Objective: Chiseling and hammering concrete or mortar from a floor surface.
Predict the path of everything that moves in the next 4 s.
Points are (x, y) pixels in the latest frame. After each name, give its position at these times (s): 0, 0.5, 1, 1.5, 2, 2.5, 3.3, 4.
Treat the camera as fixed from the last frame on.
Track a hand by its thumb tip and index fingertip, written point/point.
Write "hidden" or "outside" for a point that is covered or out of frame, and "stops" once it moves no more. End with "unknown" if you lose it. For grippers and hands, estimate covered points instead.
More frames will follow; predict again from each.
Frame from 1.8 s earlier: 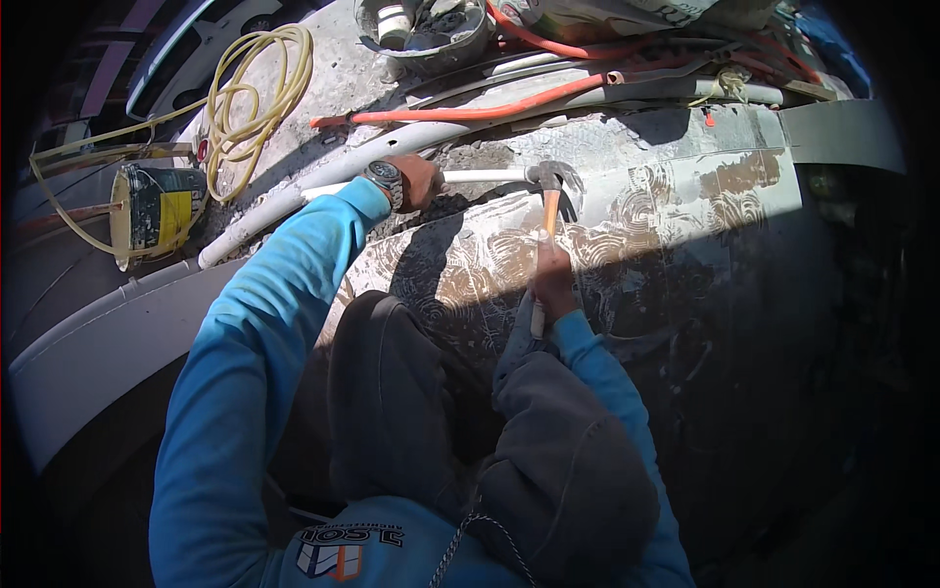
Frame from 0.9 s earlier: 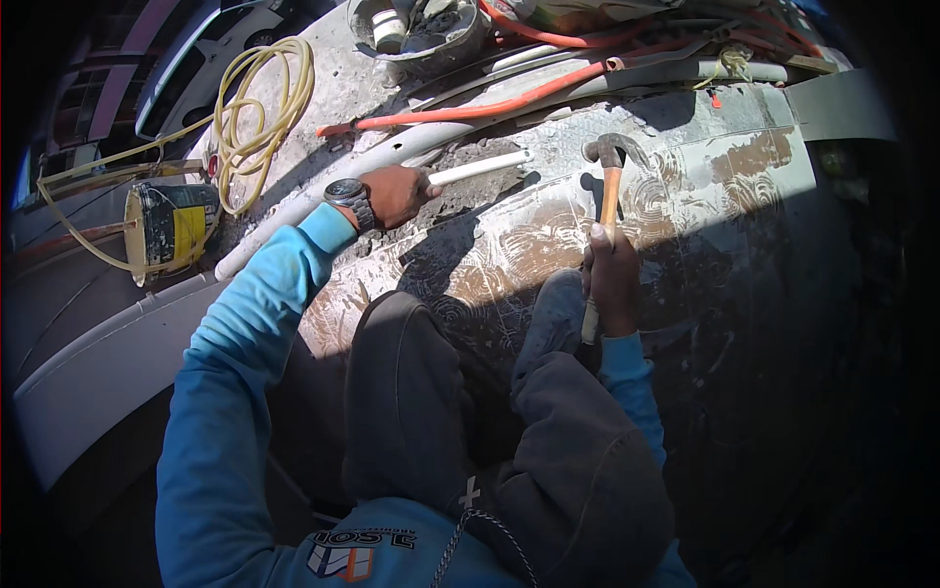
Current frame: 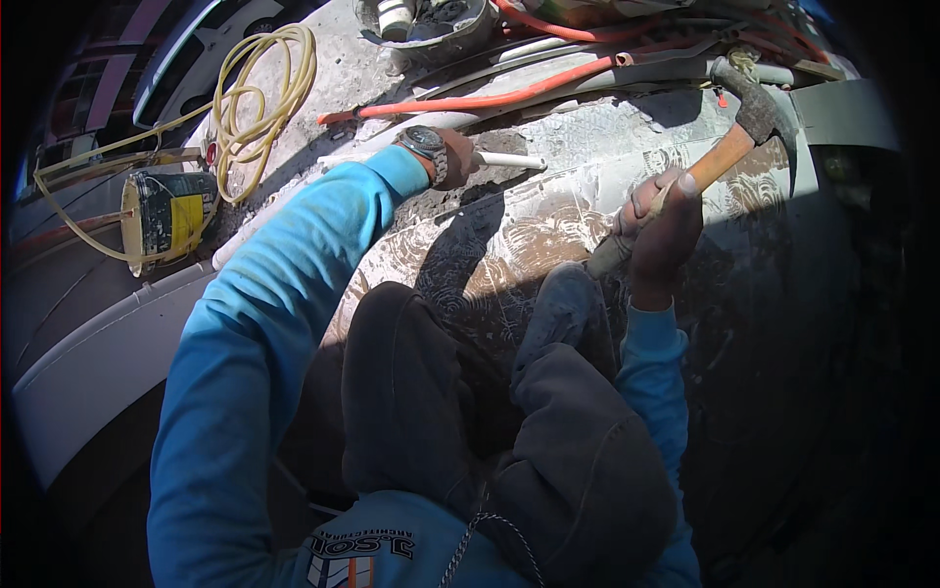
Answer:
claw hammer with wooden handle: (709, 166) (640, 172) (556, 197) (612, 208) (675, 150) (610, 170) (596, 178) (574, 165)
long white chisel: (448, 157) (436, 162) (437, 164) (432, 181) (435, 175) (429, 183) (357, 216) (429, 190)
left hand: (475, 169)/(455, 167) (466, 172)/(448, 172) (460, 174)/(442, 174) (449, 192)/(431, 192) (456, 184)/(426, 195) (452, 188)/(428, 195) (379, 218)/(355, 230) (442, 198)/(420, 204)
right hand: (671, 188)/(644, 201) (600, 182)/(586, 198) (560, 195)/(555, 214) (603, 223)/(596, 247) (646, 181)/(631, 202) (586, 189)/(575, 197) (583, 205)/(579, 224) (557, 199)/(556, 204)

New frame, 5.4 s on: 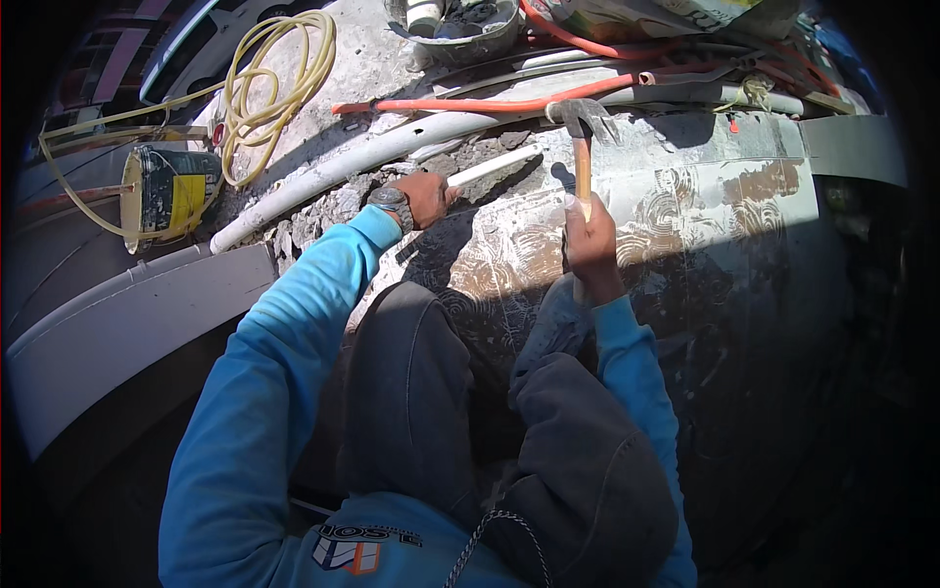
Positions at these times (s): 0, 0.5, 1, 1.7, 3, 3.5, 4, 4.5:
claw hammer with wooden handle: (583, 176) (572, 182) (582, 184) (564, 172) (558, 202) (644, 150) (633, 184) (587, 193)
long white chisel: (445, 184) (445, 162) (369, 210) (435, 162) (437, 187) (449, 198) (446, 194) (427, 216)
left hand: (461, 192)/(438, 198) (472, 171)/(461, 170) (393, 213)/(366, 224) (452, 173)/(447, 173) (445, 201)/(426, 204) (472, 204)/(440, 214) (467, 202)/(439, 209) (436, 222)/(409, 237)
right hand: (577, 195)/(579, 200) (563, 189)/(558, 206) (566, 202)/(561, 215) (551, 184)/(546, 203) (543, 214)/(540, 224) (606, 190)/(601, 203) (587, 221)/(585, 225) (577, 220)/(578, 230)

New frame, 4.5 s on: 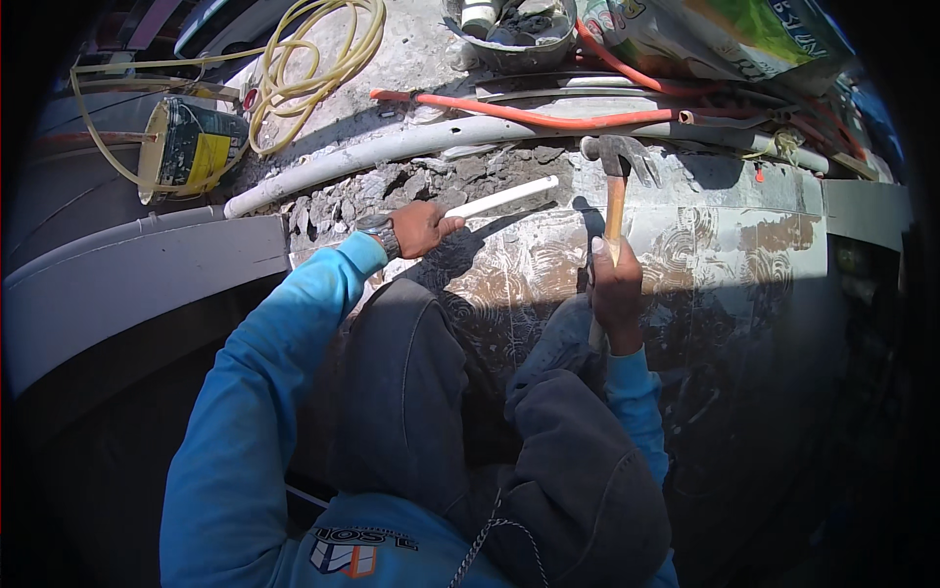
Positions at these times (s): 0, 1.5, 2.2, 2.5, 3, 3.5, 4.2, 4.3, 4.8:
claw hammer with wooden handle: (614, 219) (603, 228) (589, 241) (638, 213) (596, 212) (658, 209) (634, 248) (696, 258) (661, 238)
long white chisel: (452, 216) (450, 212) (463, 225) (453, 223) (441, 227) (492, 211) (502, 202) (502, 200) (484, 216)
left hand: (460, 223)/(431, 233) (469, 215)/(438, 235) (479, 236)/(446, 240) (471, 230)/(437, 237) (463, 234)/(428, 244) (506, 215)/(473, 228) (516, 216)/(488, 212) (515, 214)/(487, 211) (503, 224)/(474, 220)
right hand: (601, 244)/(599, 254) (590, 252)/(590, 266) (577, 258)/(577, 273) (620, 243)/(615, 262) (574, 238)/(574, 255) (635, 235)/(630, 255) (613, 260)/(611, 271) (647, 275)/(638, 280) (638, 258)/(633, 266)

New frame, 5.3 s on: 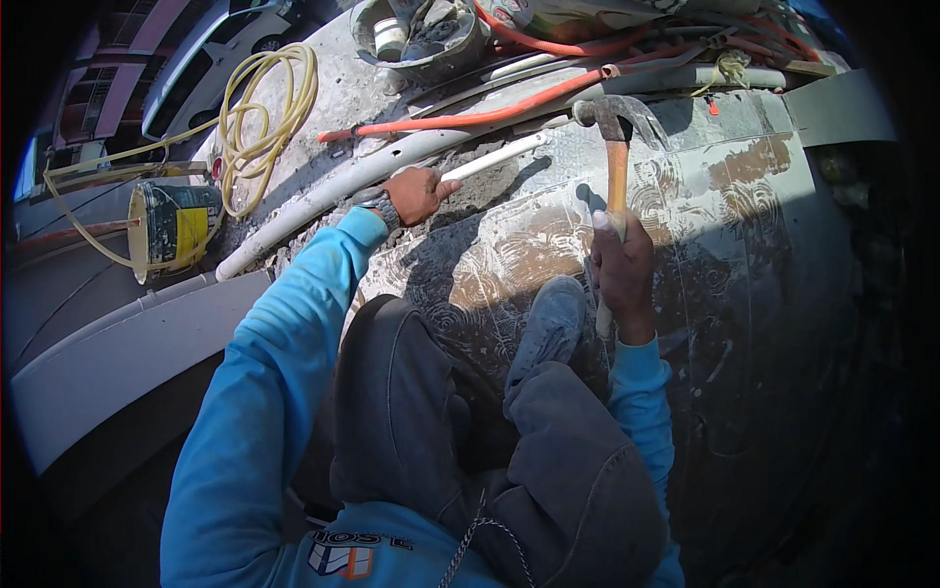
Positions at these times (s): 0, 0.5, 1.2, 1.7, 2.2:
claw hammer with wooden handle: (617, 188) (591, 199) (718, 235) (647, 188) (594, 195)
long white chisel: (448, 178) (467, 153) (461, 150) (455, 152) (454, 153)
left hand: (461, 183)/(431, 195) (483, 164)/(465, 161) stops
right hand: (602, 213)/(598, 217) (573, 205)/(569, 220) (677, 219)/(632, 217) (621, 190)/(595, 215) (613, 199)/(580, 215)

